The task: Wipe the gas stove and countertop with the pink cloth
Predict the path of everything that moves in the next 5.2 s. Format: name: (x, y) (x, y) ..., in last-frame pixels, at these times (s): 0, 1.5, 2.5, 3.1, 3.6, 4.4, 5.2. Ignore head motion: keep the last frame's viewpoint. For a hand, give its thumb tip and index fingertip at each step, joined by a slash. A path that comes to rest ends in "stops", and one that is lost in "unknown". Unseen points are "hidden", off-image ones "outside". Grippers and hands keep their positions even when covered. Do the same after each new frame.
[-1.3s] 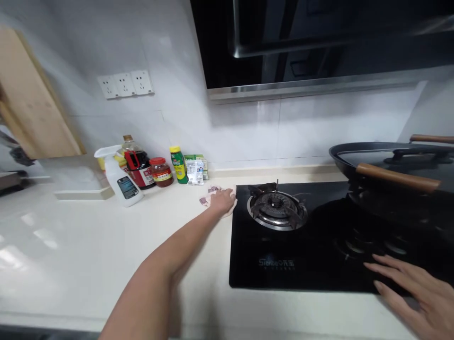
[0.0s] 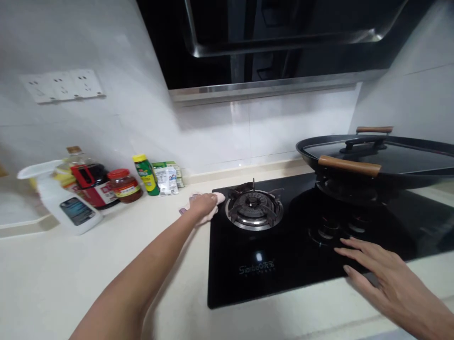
pink cloth: (204, 207) (218, 245) (335, 309) outside outside (261, 287) (359, 265)
left hand: (215, 197)/(215, 200) (235, 234)/(237, 224) (405, 339)/(380, 304) outside/(254, 338) unknown
right hand: (345, 273)/(336, 251) (345, 264)/(332, 249) (358, 259)/(343, 261) (355, 262)/(345, 267) (351, 260)/(343, 266) (229, 320)/(234, 253) (352, 275)/(337, 248)

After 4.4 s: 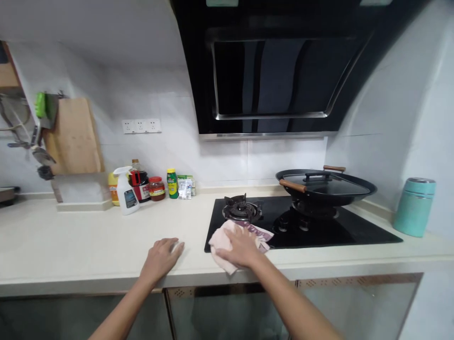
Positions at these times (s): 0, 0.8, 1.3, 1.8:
pink cloth: (236, 245) (295, 244) (342, 239) (334, 230)
right hand: (216, 251)/(224, 229) (289, 247)/(286, 235) (327, 234)/(334, 226) (324, 223)/(325, 221)

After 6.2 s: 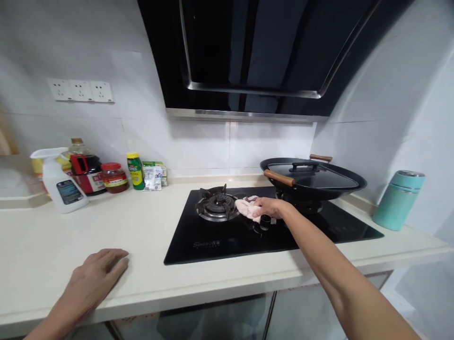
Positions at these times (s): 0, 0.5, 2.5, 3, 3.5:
pink cloth: (250, 209) hidden (313, 233) (293, 216) (273, 214)

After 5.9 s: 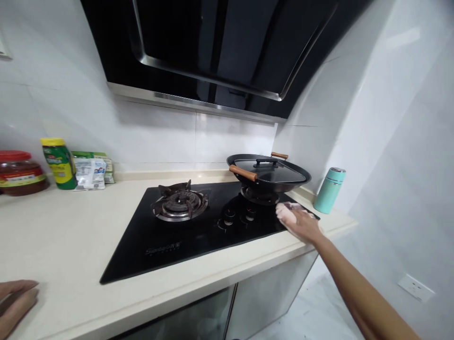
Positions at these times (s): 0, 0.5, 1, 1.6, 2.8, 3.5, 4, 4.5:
pink cloth: (292, 217) (262, 244) (310, 230) (183, 289) (279, 247) (177, 285) (124, 334) (154, 298)
right hand: (282, 217)/(288, 209) (261, 262)/(262, 248) (303, 227)/(311, 224) (161, 323)/(167, 283) (278, 264)/(272, 242) (162, 328)/(161, 287) (128, 339)/(121, 299) (227, 247)/(227, 244)

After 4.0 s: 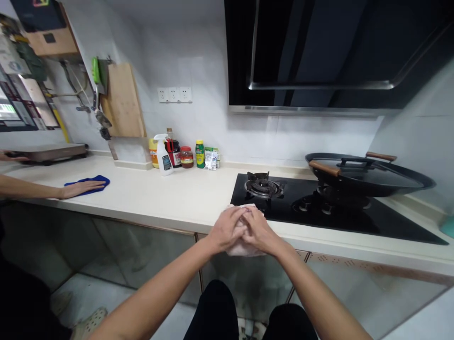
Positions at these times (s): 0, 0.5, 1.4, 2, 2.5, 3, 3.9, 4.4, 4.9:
pink cloth: (243, 232) (251, 229) (206, 225) (215, 225) (270, 237) (193, 220) (260, 234) (246, 207) (246, 209)
left hand: (241, 226)/(243, 211) (265, 253)/(270, 219) (204, 242)/(211, 221) (214, 243)/(217, 218) (271, 255)/(275, 229) (186, 233)/(192, 214) (264, 239)/(261, 228) (250, 190)/(242, 190) (251, 207)/(249, 195)
right hand: (243, 236)/(240, 218) (301, 219)/(300, 220) (308, 220)/(306, 226) (307, 220)/(307, 224) (307, 221)/(307, 225) (307, 220)/(307, 224) stops

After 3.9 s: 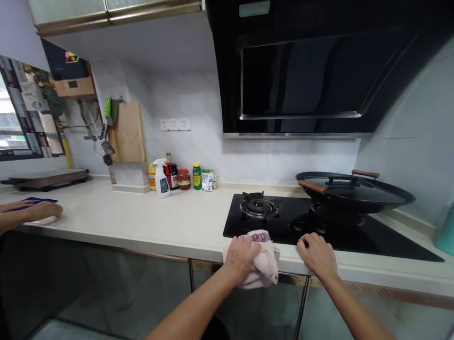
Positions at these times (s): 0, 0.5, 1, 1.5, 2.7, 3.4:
pink cloth: (257, 258) (242, 229) (242, 231) (252, 228) (221, 235) (281, 223)
left hand: (261, 263)/(257, 251) (245, 211)/(237, 210) (247, 228)/(245, 216) (268, 230)/(260, 220) (225, 237)/(225, 227) (287, 218)/(286, 215)
right hand: (302, 241)/(302, 245) (301, 239)/(301, 243) (302, 239)/(301, 243) (301, 238)/(302, 243) (300, 235)/(301, 241) (350, 238)/(349, 239)

